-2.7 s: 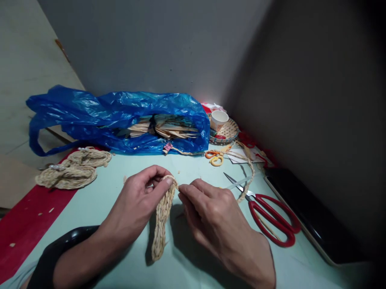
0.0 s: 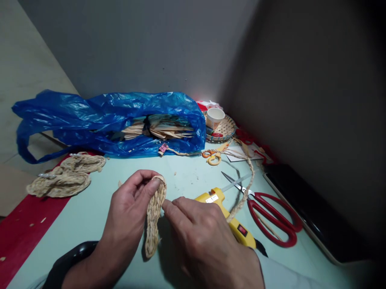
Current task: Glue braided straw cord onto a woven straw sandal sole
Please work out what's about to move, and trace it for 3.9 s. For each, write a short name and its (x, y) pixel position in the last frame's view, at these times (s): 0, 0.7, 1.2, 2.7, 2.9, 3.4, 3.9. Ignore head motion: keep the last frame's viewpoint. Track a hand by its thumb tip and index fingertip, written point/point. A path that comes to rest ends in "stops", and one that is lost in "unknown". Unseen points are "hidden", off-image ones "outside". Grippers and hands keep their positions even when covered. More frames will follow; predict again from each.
woven straw sandal sole: (153, 217) (165, 190) (166, 200) (166, 198) (167, 194) (183, 175) (177, 182)
braided straw cord: (247, 189) (253, 180) (250, 181) (248, 177) (251, 180) (250, 168) (256, 171)
left hand: (164, 175)/(160, 178) (164, 173)/(159, 170) (176, 187)/(175, 188) (167, 181)/(166, 189) (170, 179)/(170, 186) (148, 161)/(151, 160) (161, 170)/(166, 182)
right hand: (187, 228)/(162, 220) (174, 203)/(175, 205) (175, 205)/(175, 205) (170, 212)/(168, 192) (176, 201)/(171, 198) (189, 185)/(183, 177) (180, 193)/(173, 177)

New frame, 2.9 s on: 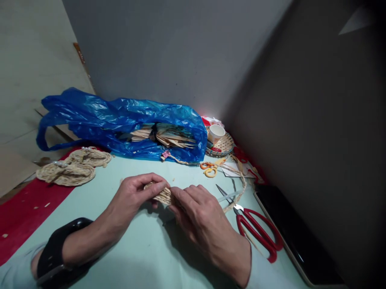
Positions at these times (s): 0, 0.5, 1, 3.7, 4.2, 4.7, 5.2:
woven straw sandal sole: (165, 196) (180, 182) (176, 186) (189, 171) (185, 181) (173, 208) (177, 210)
braided straw cord: (240, 194) (240, 183) (244, 186) (260, 193) (275, 197) (262, 197) (252, 184)
left hand: (169, 183)/(169, 189) (151, 164)/(153, 163) (162, 174)/(164, 186) unknown
right hand: (171, 204)/(167, 201) (185, 191)/(181, 183) (177, 196)/(172, 182) (199, 179)/(194, 166) (199, 193)/(188, 177) (183, 218)/(169, 211) (196, 202)/(185, 211)

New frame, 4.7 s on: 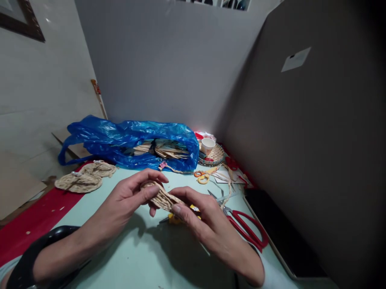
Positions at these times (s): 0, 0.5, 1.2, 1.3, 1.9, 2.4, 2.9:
woven straw sandal sole: (164, 199) (170, 207) (168, 212) (168, 212) (165, 195) (168, 198) (169, 204)
braided straw cord: (230, 188) (228, 182) (186, 176) (177, 175) (195, 183) (181, 190) (181, 193)
left hand: (164, 183)/(168, 185) (170, 193)/(171, 200) (167, 193)/(166, 201) (168, 193)/(166, 202) (159, 182)/(159, 187) (158, 187)/(159, 189) (160, 191)/(161, 196)
right hand: (170, 204)/(161, 202) (185, 200)/(177, 210) (188, 166)/(187, 172) (179, 165)/(178, 170) (214, 165)/(219, 180) (193, 200)/(184, 202) (184, 203)/(183, 210)

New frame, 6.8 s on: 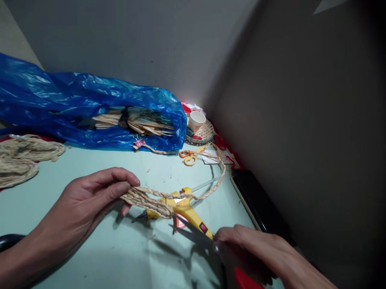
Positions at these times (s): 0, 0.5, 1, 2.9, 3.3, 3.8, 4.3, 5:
woven straw sandal sole: (146, 202) (148, 212) (150, 213) (147, 206) (149, 213) (143, 204) (143, 209) (146, 222)
braided straw cord: (198, 197) (198, 205) (199, 208) (199, 204) (188, 215) (194, 176) (150, 126) (108, 145)
large red-handled scissors: (223, 226) (224, 247) (223, 246) hidden (244, 240) stops
left hand: (134, 183)/(132, 183) (136, 189)/(136, 193) (138, 188)/(137, 195) (141, 190)/(142, 193) (139, 194)/(142, 201) (137, 185)/(139, 193) (132, 185)/(141, 197) (143, 199)/(148, 210)

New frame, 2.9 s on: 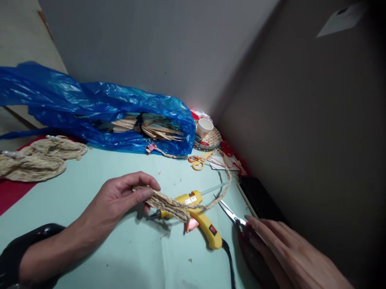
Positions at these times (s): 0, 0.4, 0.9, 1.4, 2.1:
woven straw sandal sole: (163, 204) (165, 210) (159, 202) (160, 206) (163, 218)
braided straw cord: (211, 205) (201, 215) (204, 179) (164, 132) (127, 147)
left hand: (158, 189)/(157, 192) (157, 193)/(158, 199) (155, 185)/(154, 192) (151, 184)/(157, 196) (160, 197)/(164, 208)

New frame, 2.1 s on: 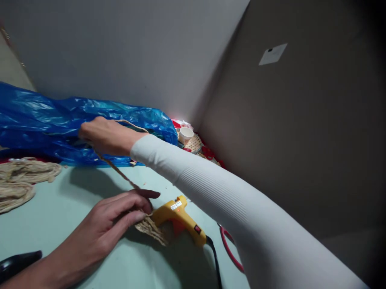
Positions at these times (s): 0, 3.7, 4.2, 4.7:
woven straw sandal sole: (149, 228) (142, 217) stops
braided straw cord: (109, 162) (103, 153) stops
yellow hot glue gun: (177, 214) hidden hidden (210, 205)
left hand: (145, 208)/(149, 218) (132, 190)/(135, 198) stops

